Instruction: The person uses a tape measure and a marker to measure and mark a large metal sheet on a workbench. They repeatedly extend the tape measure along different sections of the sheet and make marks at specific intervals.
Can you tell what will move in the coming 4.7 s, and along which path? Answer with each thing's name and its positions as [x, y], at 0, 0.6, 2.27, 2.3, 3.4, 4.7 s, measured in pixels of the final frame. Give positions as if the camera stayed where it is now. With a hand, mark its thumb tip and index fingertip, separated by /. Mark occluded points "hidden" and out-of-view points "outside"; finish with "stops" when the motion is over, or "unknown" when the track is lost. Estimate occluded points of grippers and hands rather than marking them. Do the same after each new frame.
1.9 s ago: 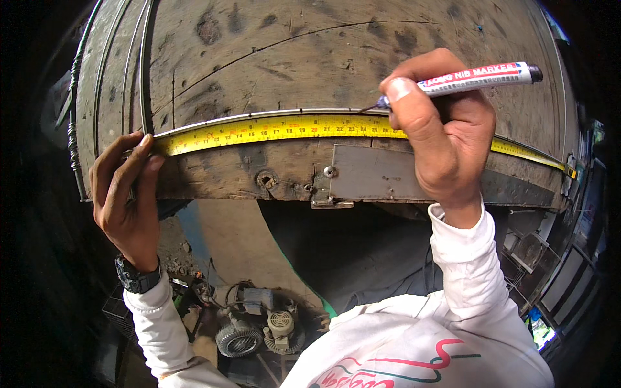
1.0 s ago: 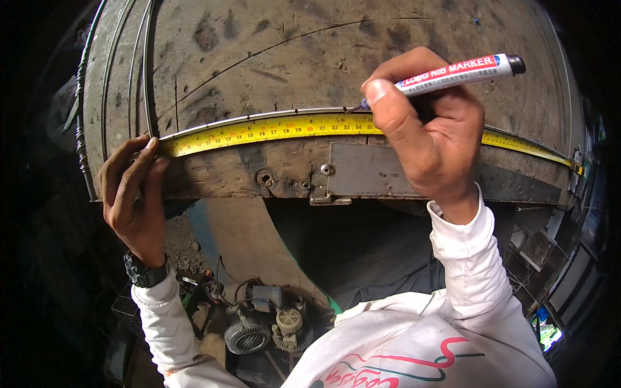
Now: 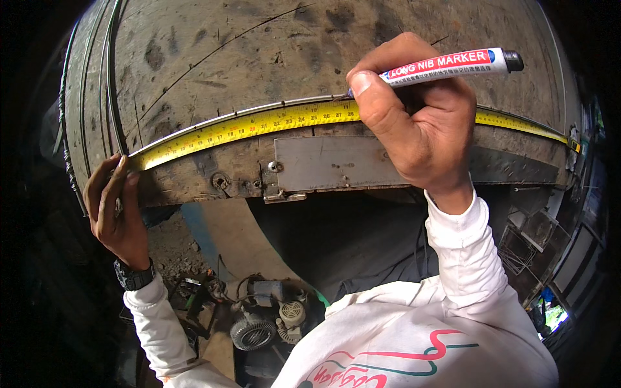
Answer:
white long nib marker: [439, 68] [470, 65] [515, 89] [517, 90] [498, 84] [505, 89]
yellow tape measure: [340, 113] [350, 108] [368, 105] [370, 105] [374, 102] [379, 97]
right hand: [363, 83]/[362, 82] [426, 56]/[401, 51] [478, 78]/[459, 66] [476, 79]/[457, 69] [455, 85]/[443, 82] [469, 89]/[462, 90]

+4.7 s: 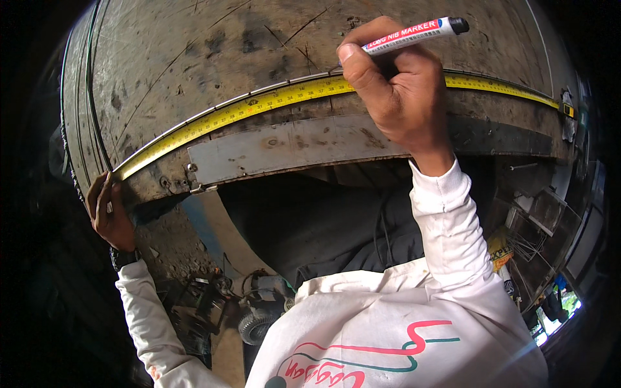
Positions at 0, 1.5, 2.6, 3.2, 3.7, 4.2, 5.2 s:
white long nib marker: [403, 38] [439, 43] [469, 51] [466, 50] [561, 138] [564, 114] [539, 208]
yellow tape measure: [330, 87] [349, 80] [359, 78] [359, 77] [372, 71] [418, 75] [473, 214]
left hand: [113, 185]/[110, 174] [110, 187]/[107, 175] [109, 187]/[106, 175] [109, 187]/[106, 175] [115, 183]/[112, 170] [116, 178]/[110, 167] [373, 240]/[373, 209]
right hand: [345, 54]/[349, 58] [386, 50]/[389, 57] [423, 53]/[421, 58] [424, 54]/[420, 55] [562, 113]/[564, 105] [554, 97]/[569, 99] [525, 200]/[542, 189]

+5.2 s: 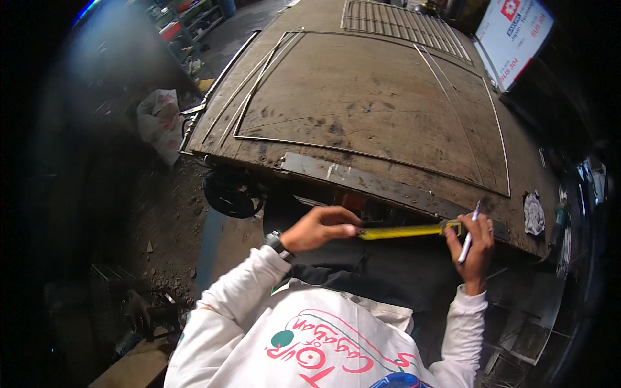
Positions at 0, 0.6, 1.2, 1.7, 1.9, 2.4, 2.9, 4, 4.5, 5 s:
white long nib marker: [469, 236] [385, 267] [425, 256] [516, 228] [546, 218] [543, 205] [546, 164] [552, 193] [547, 170] [545, 178]
yellow tape measure: [412, 231] [352, 242] [344, 245] [341, 248] [347, 246] [342, 244] hidden hidden hidden hidden
left hand: [350, 229]/[355, 222] [359, 260]/[363, 243] [339, 229]/[351, 239] [342, 236]/[348, 242] [347, 232]/[353, 239] [344, 229]/[349, 239] [340, 230]/[347, 237] [339, 231]/[342, 238] [349, 230]/[350, 237] [350, 242]/[349, 242]
right hand: [455, 231]/[466, 220] [369, 265]/[374, 256] [418, 246]/[421, 236] [515, 215]/[514, 218] [549, 211]/[546, 212] [545, 200]/[540, 201] [544, 157]/[543, 168] [551, 182]/[544, 189] [547, 158]/[539, 169] [546, 164]/[539, 175]

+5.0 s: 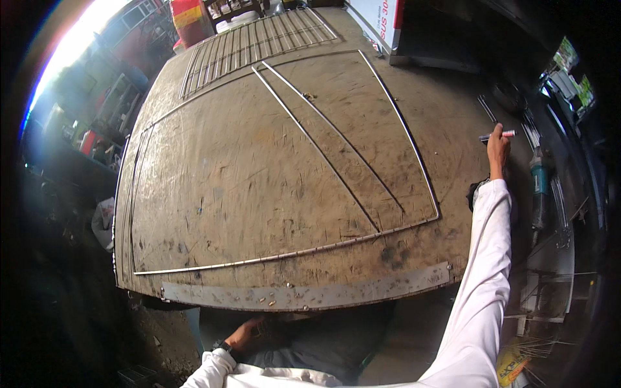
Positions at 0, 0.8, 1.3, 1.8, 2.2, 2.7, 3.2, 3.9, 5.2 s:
white long nib marker: [499, 136] [486, 231] [476, 203] [471, 203] [467, 206] [464, 207] [476, 216] [470, 211] [474, 234]
yellow tape measure: hidden [272, 317] [269, 321] [275, 316] [273, 319] [271, 320] [257, 328] [237, 334] [217, 334]
left hand: [262, 325]/[269, 320] [272, 322]/[277, 306] [268, 312]/[281, 307] [269, 301]/[287, 306] [270, 306]/[285, 305] [271, 326]/[282, 304] [247, 314]/[263, 314] [229, 322]/[242, 321] [206, 326]/[229, 319]
right hand: [492, 118]/[488, 136] [492, 206]/[477, 213] [460, 201]/[460, 208] [458, 202]/[461, 205] [455, 204]/[458, 209] [451, 206]/[456, 210] [467, 208]/[462, 208] [460, 208]/[450, 211] [461, 226]/[456, 230]

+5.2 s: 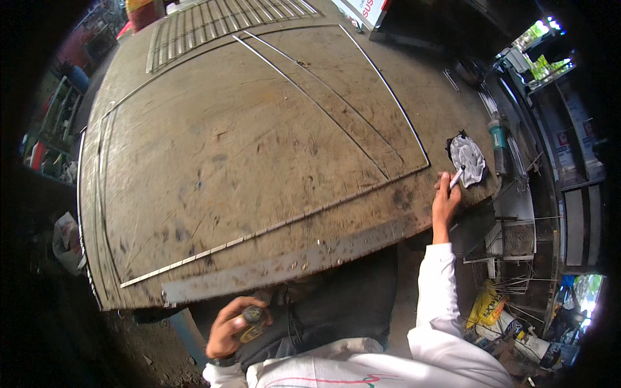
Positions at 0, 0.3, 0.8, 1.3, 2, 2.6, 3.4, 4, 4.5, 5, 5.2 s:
white long nib marker: [455, 179] [438, 186] [436, 190] [436, 196] [430, 195] [428, 185] [424, 184] [426, 184] [430, 187] [290, 170] [256, 161]
yellow tape measure: [252, 322] [173, 151] [181, 130] [181, 138] [174, 133] [171, 131] [166, 132] [170, 131] [176, 135] [238, 167] [222, 173]
left hand: [240, 318]/[257, 302] [182, 149]/[179, 142] [187, 128]/[179, 116] [188, 137]/[180, 124] [186, 130]/[176, 122] [184, 128]/[172, 122] [178, 127]/[167, 122] [182, 128]/[170, 122] [187, 133]/[178, 124] [237, 149]/[246, 148] [223, 159]/[226, 152]
right hand: [444, 173]/[439, 178] [434, 183]/[437, 189] [436, 193]/[443, 194] [436, 198]/[442, 199] [430, 199]/[440, 195] [429, 193]/[438, 190] [425, 193]/[434, 189] [428, 192]/[436, 188] [431, 191]/[439, 190] [278, 173]/[286, 182] [241, 176]/[256, 180]

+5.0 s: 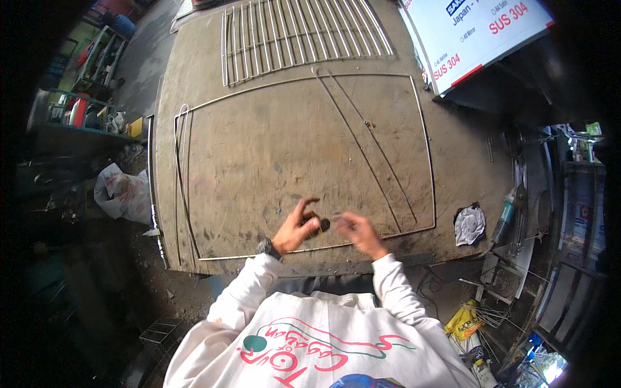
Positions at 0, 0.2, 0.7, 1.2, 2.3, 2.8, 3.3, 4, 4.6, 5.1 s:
white long nib marker: [343, 221] [324, 214] [430, 77] [383, 121] [438, 189] [408, 175] [437, 157] [414, 106] [395, 81] [429, 85]
yellow tape measure: [313, 223] [302, 220] [322, 93] [319, 83] [309, 55] [320, 129] [317, 185] [279, 127] [287, 97] [295, 93]
U-shaped bent metal rod: [182, 179] [182, 179] [182, 179] [182, 179] [182, 179] [182, 179] [182, 179] [182, 165] [216, 187] [216, 187]
left hand: [317, 222]/[317, 201] [308, 224]/[304, 201] [238, 121]/[242, 111] [237, 92]/[234, 93] [221, 104]/[222, 108] [231, 180]/[231, 181] [218, 227]/[222, 213] [188, 163]/[181, 155] [177, 129]/[175, 130] [179, 124]/[178, 124]
right hand: [336, 225]/[338, 225] [314, 225]/[321, 224] [421, 81]/[421, 89] [376, 120]/[381, 118] [437, 190]/[435, 185] [396, 172]/[399, 171] [416, 149]/[407, 151] [396, 102]/[395, 108] [381, 85]/[381, 92] [419, 90]/[425, 96]

